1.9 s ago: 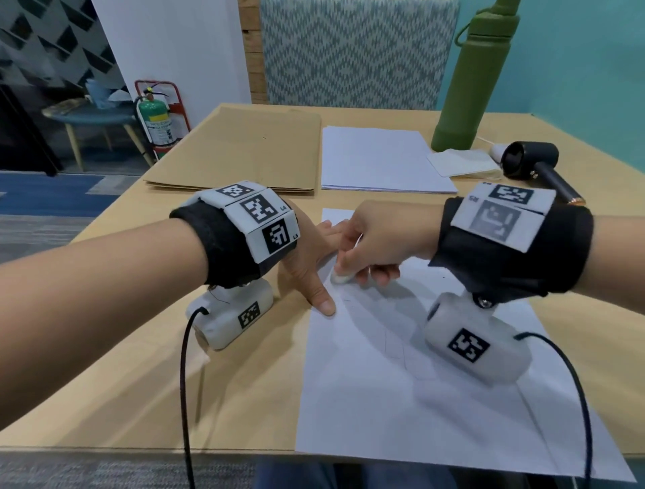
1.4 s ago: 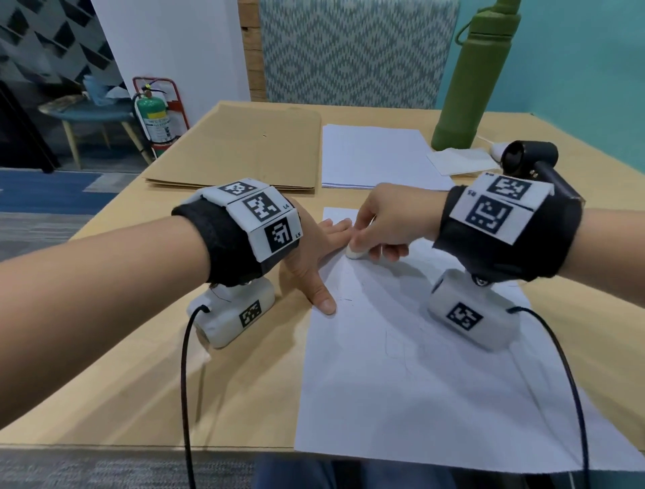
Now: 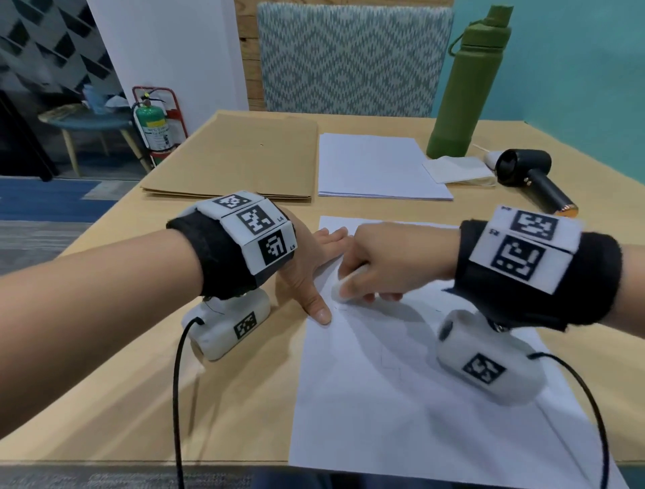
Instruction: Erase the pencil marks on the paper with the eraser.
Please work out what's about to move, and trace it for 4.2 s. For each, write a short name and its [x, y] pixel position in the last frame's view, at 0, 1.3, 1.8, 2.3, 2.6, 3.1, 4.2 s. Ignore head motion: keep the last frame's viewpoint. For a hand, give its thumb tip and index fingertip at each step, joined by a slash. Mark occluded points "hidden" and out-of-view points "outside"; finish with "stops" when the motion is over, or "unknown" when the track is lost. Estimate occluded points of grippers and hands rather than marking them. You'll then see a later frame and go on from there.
white eraser: [344, 287] [357, 289] [463, 225] [462, 229] stops
left hand: [326, 321]/[358, 238] [325, 320]/[355, 234] [336, 247]/[361, 226] [349, 369]/[348, 288] [366, 348]/[369, 273] [348, 373]/[362, 292] [366, 329]/[349, 272]
right hand: [339, 292]/[367, 302] [345, 299]/[365, 308] [450, 211]/[462, 235] [451, 213]/[459, 241] stops

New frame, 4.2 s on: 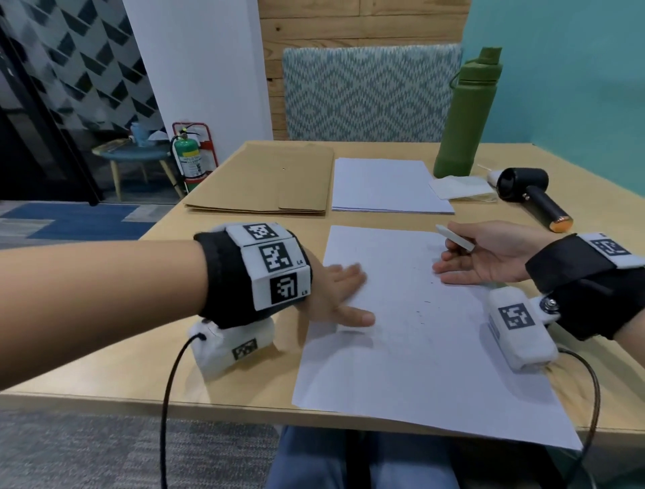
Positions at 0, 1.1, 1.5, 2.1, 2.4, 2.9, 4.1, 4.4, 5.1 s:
white eraser: [455, 238] [455, 240] [451, 241] [453, 241] [452, 241] [450, 240] [378, 282] [378, 293] [378, 303]
left hand: [369, 318]/[357, 273] [332, 324]/[336, 281] [335, 325]/[330, 281] [375, 333]/[380, 281] [332, 312]/[310, 251] [345, 295]/[342, 230] [353, 324]/[365, 244] stops
right hand: [447, 222]/[452, 246] [447, 225]/[450, 247] [444, 226]/[444, 247] [445, 225]/[446, 247] [446, 226]/[446, 247] [442, 226]/[444, 247] [377, 284]/[390, 288] [377, 296]/[395, 296] [376, 304]/[389, 311]

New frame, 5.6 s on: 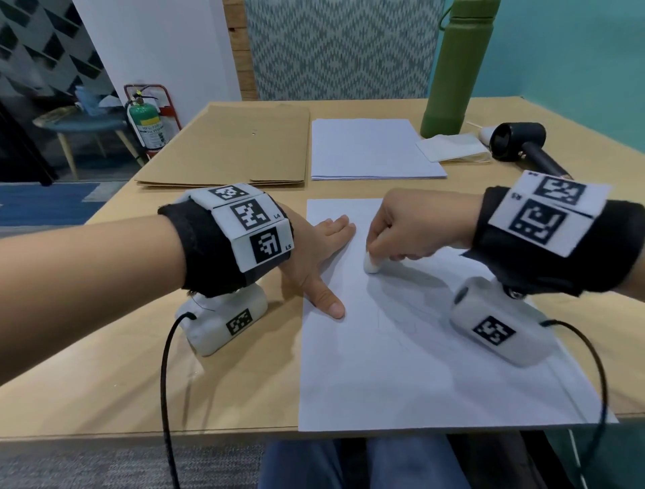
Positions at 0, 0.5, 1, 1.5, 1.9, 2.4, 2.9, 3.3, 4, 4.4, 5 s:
white eraser: [371, 263] [353, 280] [371, 283] [344, 281] [354, 283] [369, 285] [358, 272] [403, 254] [346, 258] [331, 250] [447, 211]
left hand: [342, 313]/[351, 217] [342, 314]/[357, 236] [343, 321]/[356, 229] [345, 312]/[359, 247] [343, 315]/[359, 235] [338, 320]/[354, 225] [339, 317]/[355, 223] [322, 308]/[335, 216] [319, 317]/[331, 219] [320, 315]/[335, 226] [332, 309]/[354, 210]
right hand: [369, 266]/[382, 271] [344, 278]/[344, 284] [354, 272]/[350, 280] [335, 268]/[320, 278] [346, 272]/[332, 285] [359, 275]/[350, 285] [352, 260]/[355, 269] [386, 258]/[393, 262] [340, 259]/[348, 268] [326, 252]/[336, 262] [428, 214]/[451, 223]

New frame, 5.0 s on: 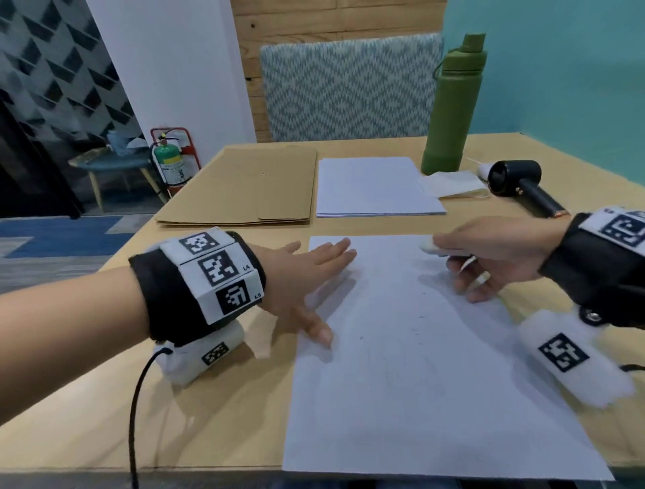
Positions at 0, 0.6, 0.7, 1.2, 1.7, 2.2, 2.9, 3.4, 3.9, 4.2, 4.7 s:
white eraser: [441, 249] [441, 273] [441, 274] [435, 278] [433, 277] [433, 268] [435, 261] [451, 230] [499, 230] [461, 249] [446, 220]
white paper sheet with pencil marks: [408, 338] [408, 338] [408, 338] [408, 338] [408, 338] [400, 338] [398, 338] [398, 338] [398, 338] [398, 338] [387, 350]
left hand: [332, 345]/[354, 248] [336, 371]/[341, 290] [360, 394]/[367, 316] [357, 339]/[310, 276] [319, 292]/[273, 242] [366, 369]/[361, 265] [355, 369]/[351, 267] [355, 369]/[353, 267] [355, 372]/[353, 268] [356, 371]/[354, 266] [344, 366]/[355, 279]
right hand: [424, 252]/[446, 260] [431, 266]/[456, 277] [431, 266]/[456, 277] [427, 271]/[455, 280] [426, 272]/[455, 279] [412, 261]/[431, 279] [425, 247]/[423, 265] [446, 222]/[432, 240] [494, 232]/[472, 238] [458, 242]/[457, 250] [442, 213]/[439, 222]

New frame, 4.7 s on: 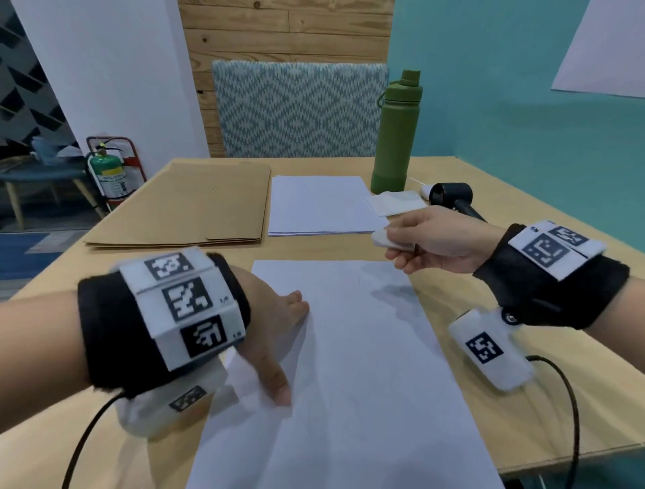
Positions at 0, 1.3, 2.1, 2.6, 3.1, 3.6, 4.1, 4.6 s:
white eraser: [390, 240] [349, 270] [344, 267] [346, 280] [344, 257] [352, 274] [356, 292] [349, 273]
left hand: [294, 395]/[306, 300] [347, 320]/[329, 264] [347, 319]/[331, 264] [345, 317]/[331, 263] [346, 321]/[330, 265] [354, 318]/[333, 262] stops
right hand: [386, 233]/[384, 242] [348, 272]/[348, 272] [341, 266]/[343, 269] [342, 285]/[350, 288] [340, 261]/[346, 266] [351, 275]/[359, 282] [350, 297]/[352, 302] [344, 280]/[342, 285]

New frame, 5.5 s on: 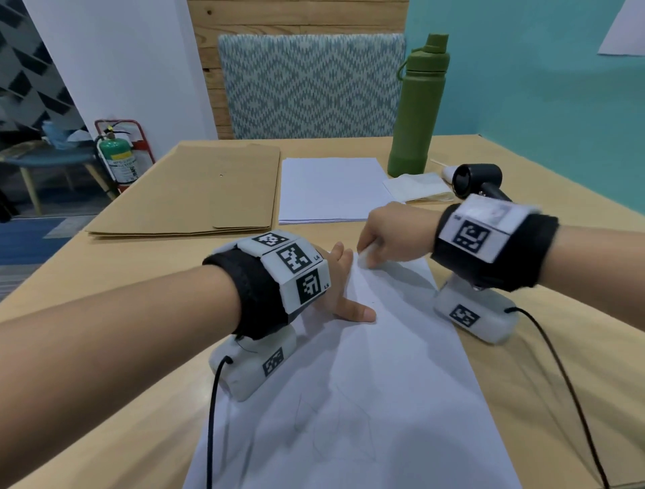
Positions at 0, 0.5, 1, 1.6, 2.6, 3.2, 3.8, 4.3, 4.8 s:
white eraser: [366, 255] [366, 251] [367, 255] [367, 256] [380, 264] [396, 222] [387, 257] [392, 266] [378, 252]
left hand: [371, 315]/[350, 246] [371, 315]/[349, 249] [371, 314]/[348, 245] [371, 313]/[347, 246] [383, 302]/[359, 247] [385, 301]/[364, 256] [384, 318]/[365, 248] [381, 322]/[349, 246] [381, 321]/[349, 245]
right hand: [363, 260]/[360, 265] [366, 255]/[369, 267] [368, 255]/[375, 264] [367, 260]/[377, 266] [375, 274]/[395, 274] [395, 230]/[414, 231] [387, 257]/[388, 267] [386, 267]/[378, 268] [377, 249]/[367, 254]

